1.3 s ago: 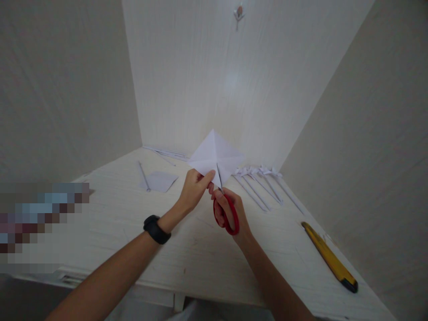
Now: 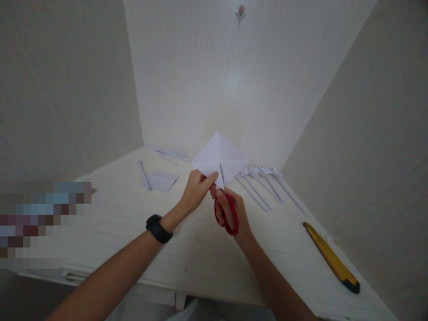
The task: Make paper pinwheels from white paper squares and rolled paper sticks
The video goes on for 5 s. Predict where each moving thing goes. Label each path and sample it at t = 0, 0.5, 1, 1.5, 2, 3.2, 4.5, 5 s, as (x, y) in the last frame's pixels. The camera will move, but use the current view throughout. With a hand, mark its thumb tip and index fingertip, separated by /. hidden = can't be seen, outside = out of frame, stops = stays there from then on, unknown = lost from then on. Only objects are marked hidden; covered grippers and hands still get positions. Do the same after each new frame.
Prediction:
left hand: (218, 173)/(214, 188) (218, 173)/(210, 184) (219, 174)/(210, 184) (219, 174)/(211, 184) (219, 174)/(212, 185) (213, 168)/(210, 176) stops

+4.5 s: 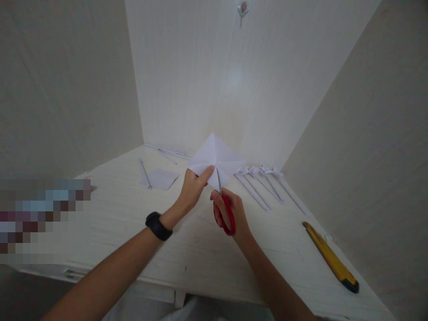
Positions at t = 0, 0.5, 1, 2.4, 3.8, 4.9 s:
creased white paper square: (215, 161) (215, 161) (215, 161) (215, 161) (226, 179) (234, 172)
red-handled scissors: (222, 196) (221, 196) (222, 196) (222, 196) (246, 186) (248, 183)
left hand: (213, 166)/(209, 175) (214, 167)/(210, 174) (213, 167)/(210, 174) (213, 166)/(210, 175) (223, 182)/(223, 176) (233, 187)/(230, 196)
right hand: (212, 190)/(212, 203) (212, 190)/(212, 204) (212, 190)/(211, 204) (212, 191)/(213, 204) (244, 177)/(238, 192) (236, 182)/(242, 182)

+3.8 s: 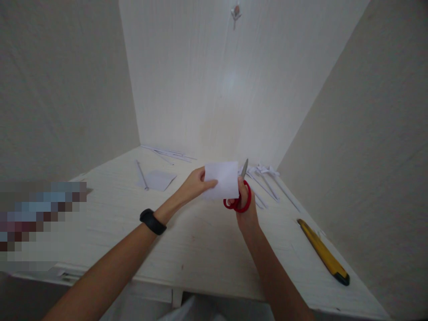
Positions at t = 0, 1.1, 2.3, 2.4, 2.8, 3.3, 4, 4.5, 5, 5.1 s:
creased white paper square: (221, 179) (229, 171) (217, 156) stops
red-handled scissors: (241, 185) (243, 182) (218, 191) stops
left hand: (218, 181)/(219, 176) (228, 186)/(226, 196) (210, 171)/(205, 182) stops
right hand: (239, 177)/(233, 191) (231, 181)/(237, 182) (216, 188)/(208, 191) (216, 188)/(208, 191) (217, 188)/(208, 190) (217, 188)/(208, 190) (216, 186)/(209, 192) stops

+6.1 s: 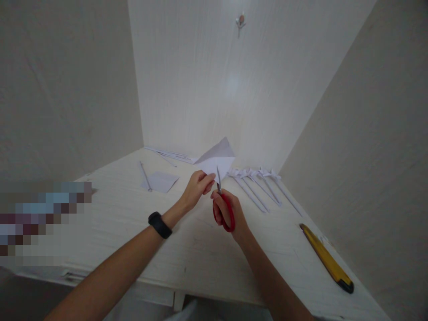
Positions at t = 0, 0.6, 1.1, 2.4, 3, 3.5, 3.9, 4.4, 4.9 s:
creased white paper square: (217, 160) (215, 163) (215, 164) (215, 165) (206, 163) (208, 164) stops
left hand: (216, 174)/(208, 188) (214, 173)/(205, 186) (214, 174)/(205, 188) (214, 174)/(206, 187) (205, 164)/(201, 173) (208, 165)/(205, 170) stops

